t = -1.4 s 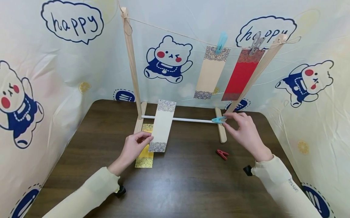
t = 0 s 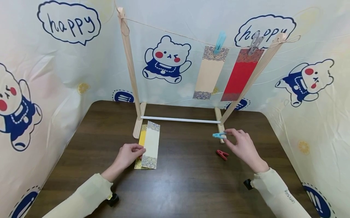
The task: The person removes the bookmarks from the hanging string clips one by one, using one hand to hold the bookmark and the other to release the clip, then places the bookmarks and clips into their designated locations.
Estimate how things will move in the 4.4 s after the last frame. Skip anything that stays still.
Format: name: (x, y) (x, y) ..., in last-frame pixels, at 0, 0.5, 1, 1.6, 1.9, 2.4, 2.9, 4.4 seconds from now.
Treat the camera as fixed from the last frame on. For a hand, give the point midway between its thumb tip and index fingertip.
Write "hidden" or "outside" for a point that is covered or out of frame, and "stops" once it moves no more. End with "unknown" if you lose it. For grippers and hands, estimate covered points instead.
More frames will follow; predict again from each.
blue clothespin: (219, 136) (220, 137) (220, 139) (219, 146) (218, 151) (218, 156) stops
left hand: (139, 151) (135, 153) (135, 153) (135, 151) (139, 150) (142, 148) (142, 147) (159, 130)
right hand: (220, 137) (220, 138) (221, 140) (219, 149) (218, 154) (218, 161) (218, 163) (213, 128)

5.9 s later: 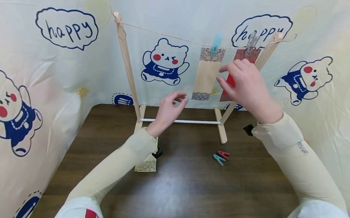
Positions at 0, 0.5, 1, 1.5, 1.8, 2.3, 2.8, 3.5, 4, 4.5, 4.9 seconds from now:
beige bookmark with patterned ends: (207, 75) (207, 75) (207, 75) (208, 75) (208, 75) (207, 75) (207, 75) (206, 75) (204, 78) (202, 82) (201, 86)
blue clothespin: (216, 44) (216, 44) (216, 44) (216, 44) (216, 44) (215, 45) (216, 45) (217, 39) (221, 38) (223, 47) (223, 57)
left hand: (183, 98) (187, 89) (191, 86) (191, 86) (191, 87) (190, 87) (190, 87) (190, 88) (188, 90) (187, 94) (186, 98)
right hand: (215, 75) (216, 49) (214, 35) (213, 35) (213, 35) (214, 37) (216, 36) (218, 30) (222, 30) (224, 40) (224, 52)

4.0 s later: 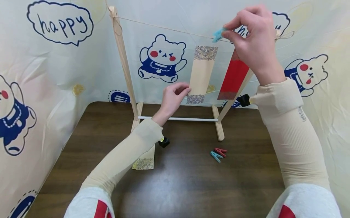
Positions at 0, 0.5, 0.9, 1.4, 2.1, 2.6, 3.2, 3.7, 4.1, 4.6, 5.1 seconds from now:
beige bookmark with patterned ends: (202, 75) (200, 79) (199, 83) (197, 88) (194, 98) (191, 105) (187, 115) (182, 121) (179, 127) (175, 130) (169, 135)
blue clothespin: (219, 35) (221, 44) (221, 54) (221, 67) (218, 83) (218, 93) (216, 105) (216, 113) (215, 118) (212, 123) (211, 131)
left hand: (186, 88) (185, 92) (184, 95) (181, 100) (179, 109) (176, 116) (172, 126) (168, 132) (165, 137) (162, 141) (156, 145)
right hand: (220, 26) (222, 37) (222, 49) (221, 64) (218, 82) (217, 95) (215, 105) (213, 113) (212, 117) (214, 125) (213, 134)

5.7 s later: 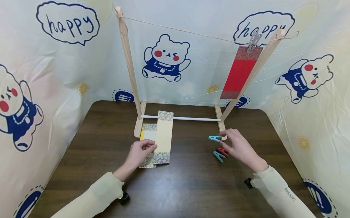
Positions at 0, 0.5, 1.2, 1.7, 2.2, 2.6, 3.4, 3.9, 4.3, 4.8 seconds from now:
beige bookmark with patterned ends: (164, 137) (159, 138) (159, 142) (158, 143) (156, 143) (155, 144) (157, 151) stops
blue clothespin: (215, 139) (213, 145) (212, 149) (213, 150) (212, 155) (211, 157) stops
left hand: (151, 146) (147, 147) (144, 149) (141, 150) (139, 150) (139, 147) (143, 144) (146, 140) (153, 131) (171, 120)
right hand: (216, 140) (213, 146) (212, 151) (212, 153) (210, 157) (210, 160) (209, 162) (212, 154) (217, 140) (227, 119)

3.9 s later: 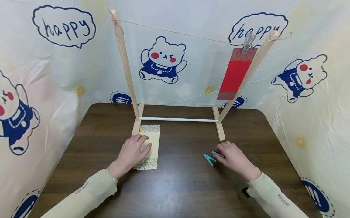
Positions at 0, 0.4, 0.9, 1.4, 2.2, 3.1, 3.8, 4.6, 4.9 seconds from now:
left hand: (144, 142) (151, 133) (168, 121) (186, 104) (208, 91) (219, 84) (220, 85) (217, 84) (216, 84)
right hand: (210, 155) (215, 141) (224, 120) (234, 94) (252, 45) (247, 34) (248, 34) (251, 36) (252, 32)

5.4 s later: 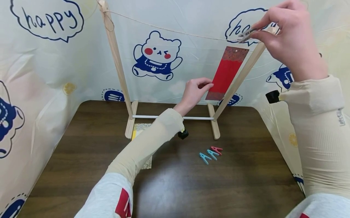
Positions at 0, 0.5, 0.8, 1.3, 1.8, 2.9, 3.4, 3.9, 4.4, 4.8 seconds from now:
red bookmark with patterned ends: (226, 74) (224, 79) (222, 83) (217, 87) (210, 93) (191, 114) (181, 123) (173, 128) (166, 133) (160, 137)
gray clothespin: (247, 36) (246, 46) (244, 54) (240, 69) (235, 84) (221, 111) (214, 121) (208, 128) (206, 134) (204, 140)
left hand: (209, 83) (207, 89) (206, 92) (201, 97) (193, 103) (176, 122) (166, 131) (159, 137) (152, 142) (146, 145)
right hand: (251, 26) (250, 40) (247, 50) (242, 67) (237, 83) (221, 112) (214, 122) (208, 129) (203, 134) (199, 139)

